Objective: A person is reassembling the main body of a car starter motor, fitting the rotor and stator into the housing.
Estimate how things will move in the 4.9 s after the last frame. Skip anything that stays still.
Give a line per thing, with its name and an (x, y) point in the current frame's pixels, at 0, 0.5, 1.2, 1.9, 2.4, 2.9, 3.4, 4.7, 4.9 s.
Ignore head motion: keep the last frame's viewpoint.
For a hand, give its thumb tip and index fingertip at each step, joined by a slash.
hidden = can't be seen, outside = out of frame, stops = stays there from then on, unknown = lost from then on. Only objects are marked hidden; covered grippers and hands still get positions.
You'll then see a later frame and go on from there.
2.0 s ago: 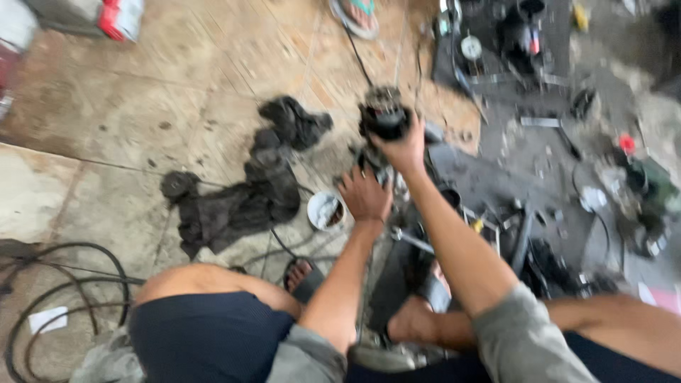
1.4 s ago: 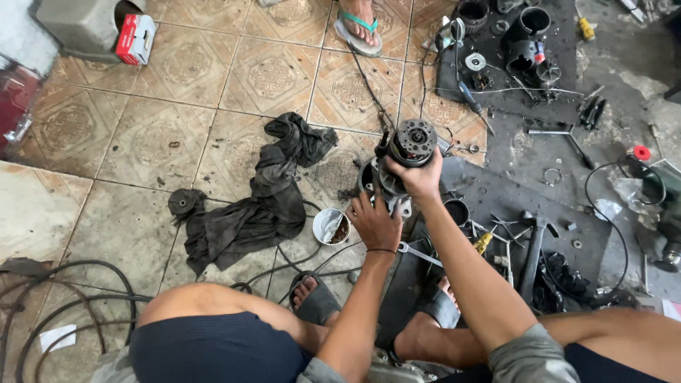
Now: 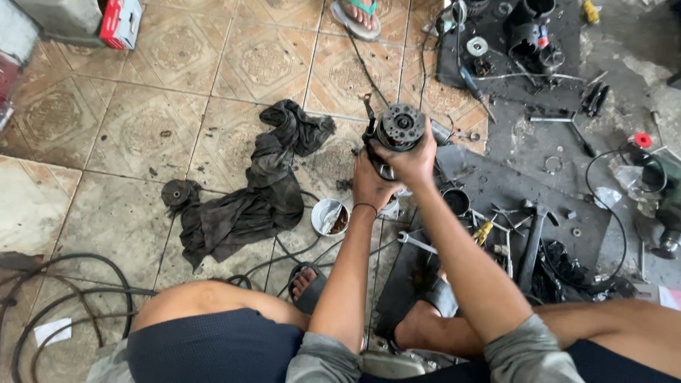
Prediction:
left hand: (401, 183)/(370, 146) (403, 178)/(375, 150) (416, 182)/(385, 146) (406, 191)/(376, 154) (405, 185)/(378, 154) (405, 188)/(372, 157) (419, 188)/(370, 165) (407, 196)/(371, 168) (410, 194)/(371, 167)
right hand: (378, 145)/(414, 120) (370, 157)/(417, 119) (399, 162)/(399, 120) (385, 160)/(401, 111) (378, 146)/(407, 119) (376, 148)/(406, 121) (386, 170)/(396, 126) (373, 152)/(404, 120) (376, 153)/(403, 120)

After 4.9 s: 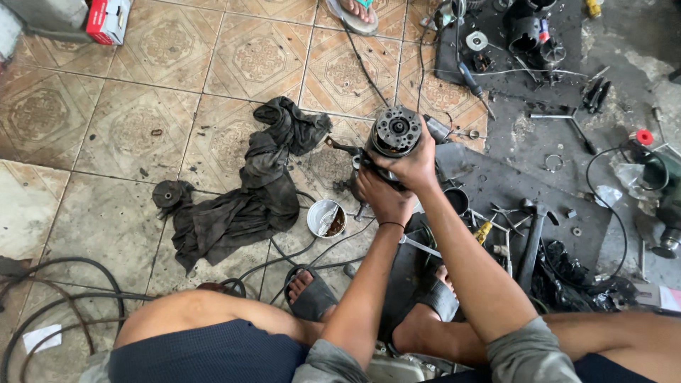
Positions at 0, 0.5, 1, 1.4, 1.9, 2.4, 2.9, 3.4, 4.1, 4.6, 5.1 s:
black cylindrical stator and rotor with brush plate: (395, 134) (399, 132) (397, 133) (398, 135) (401, 132) (405, 110) (409, 102) (411, 103) (407, 107) (407, 115) (399, 132)
grey metal starter drive housing: (379, 178) (375, 172) (391, 179) (390, 178) (377, 179) (380, 168) (378, 168) (379, 168) (383, 167) (396, 168) (392, 180)
left hand: (407, 194)/(366, 166) (398, 188)/(368, 163) (417, 191)/(368, 161) (419, 188)/(364, 149) (405, 187)/(368, 156) (412, 171)/(372, 148) (412, 157)/(377, 141) (411, 154)/(379, 139) (409, 164)/(374, 141) (416, 171)/(368, 142) (409, 181)/(375, 143)
right hand: (370, 152)/(399, 118) (370, 144)/(406, 122) (375, 154)/(391, 131) (405, 166)/(399, 117) (383, 151)/(404, 117) (383, 120)/(401, 99) (388, 102)/(410, 91) (389, 98)/(425, 90) (390, 113)/(417, 91) (391, 134)/(407, 93) (396, 165)/(412, 97)

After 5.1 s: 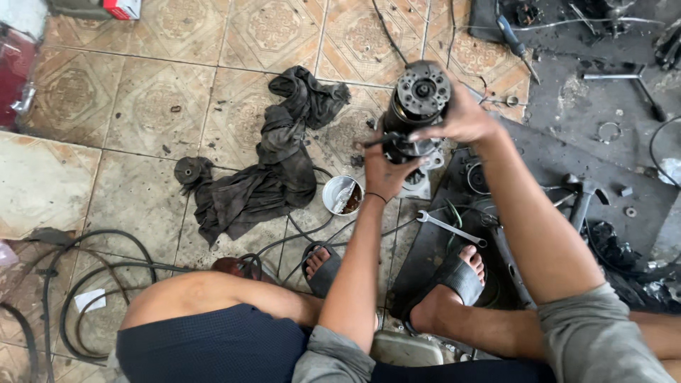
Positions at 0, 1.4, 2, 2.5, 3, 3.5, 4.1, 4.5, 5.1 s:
black cylindrical stator and rotor with brush plate: (418, 101) (430, 97) stops
left hand: (430, 157)/(392, 115) (430, 166)/(401, 110) (418, 161)/(392, 122) (419, 160)/(396, 125) (430, 164)/(406, 110) (426, 163)/(407, 106) (421, 163)/(409, 125) (423, 164)/(416, 121) (417, 168)/(400, 111)
right hand: (414, 139)/(435, 59) (414, 132)/(415, 80) (408, 127)/(428, 80) (408, 126)/(431, 81) (411, 133)/(424, 87) (408, 132)/(425, 84) (411, 130)/(434, 86) (410, 129)/(431, 83) (411, 131)/(428, 77)

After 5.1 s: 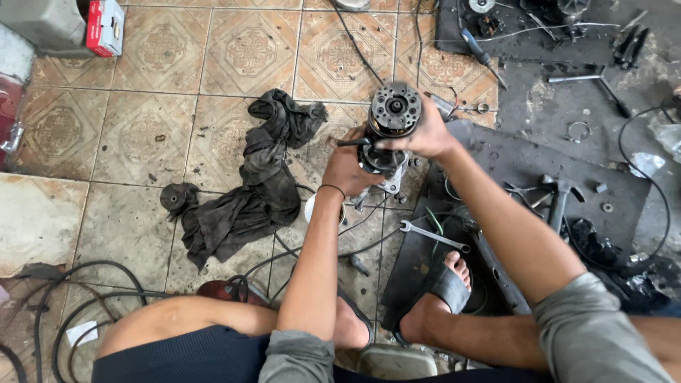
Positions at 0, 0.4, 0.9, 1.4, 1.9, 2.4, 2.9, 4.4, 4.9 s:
left hand: (388, 180)/(368, 127) (388, 181)/(373, 129) (386, 181)/(369, 133) (385, 179)/(369, 129) (389, 175)/(373, 142) (386, 180)/(377, 155) (386, 180)/(370, 153) (392, 168)/(374, 123) (390, 176)/(372, 129)
right hand: (375, 147)/(386, 96) (369, 141)/(393, 99) (366, 135)/(401, 103) (373, 143)/(394, 103) (369, 144)/(394, 101) (397, 153)/(396, 75) (398, 145)/(388, 73) (379, 146)/(397, 101) (383, 149)/(395, 107)

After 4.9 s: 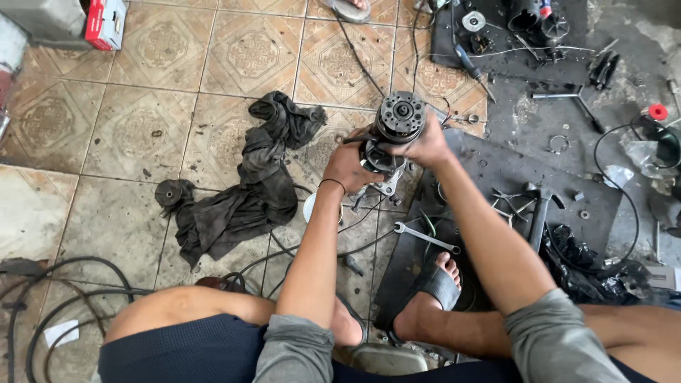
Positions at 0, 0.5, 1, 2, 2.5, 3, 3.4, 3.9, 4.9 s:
left hand: (389, 177)/(373, 133) (390, 180)/(375, 146) (386, 176)/(373, 128) (373, 180)/(363, 154) (375, 176)/(364, 152) (372, 181)/(363, 150) (370, 181)/(362, 148) (372, 177)/(363, 147) (381, 178)/(369, 142)
right hand: (385, 151)/(397, 112) (378, 148)/(395, 116) (387, 157)/(391, 108) (373, 147)/(396, 102) (377, 148)/(398, 110) (378, 144)/(405, 113) (380, 141)/(416, 115) (383, 148)/(407, 112) (384, 157)/(397, 114)

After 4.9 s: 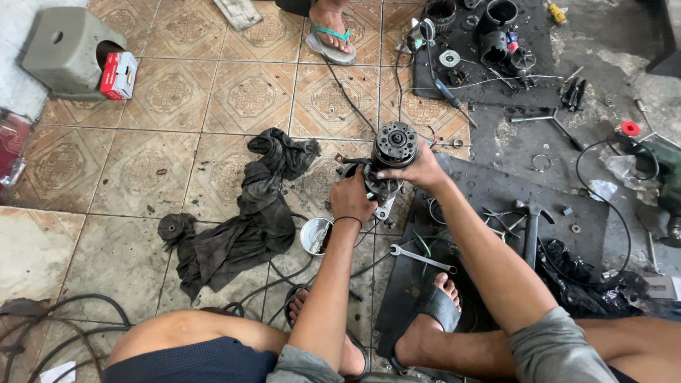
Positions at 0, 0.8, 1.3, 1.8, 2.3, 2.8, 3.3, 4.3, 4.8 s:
black cylindrical stator and rotor with brush plate: (394, 149) (394, 149) (401, 136) (411, 130) (386, 156) (372, 179) (362, 179) (373, 176) (370, 173)
grey metal starter drive housing: (378, 187) (377, 188) (381, 179) (386, 177) (363, 190) (352, 191) (369, 200) (359, 198) (349, 190)
left hand: (373, 201)/(360, 169) (375, 202)/(362, 177) (381, 195)/(366, 175) (392, 189)/(377, 182) (346, 196)/(344, 174) (329, 182)/(338, 156) (328, 174)/(342, 141) (372, 214)/(348, 172) (374, 212)/(348, 177)
right hand: (373, 181)/(383, 141) (384, 173)/(396, 137) (383, 158)/(398, 129) (406, 151)/(408, 119) (377, 193)/(392, 159) (356, 200)/(397, 180) (377, 220)/(393, 165) (377, 208)/(361, 154) (363, 208)/(372, 158)

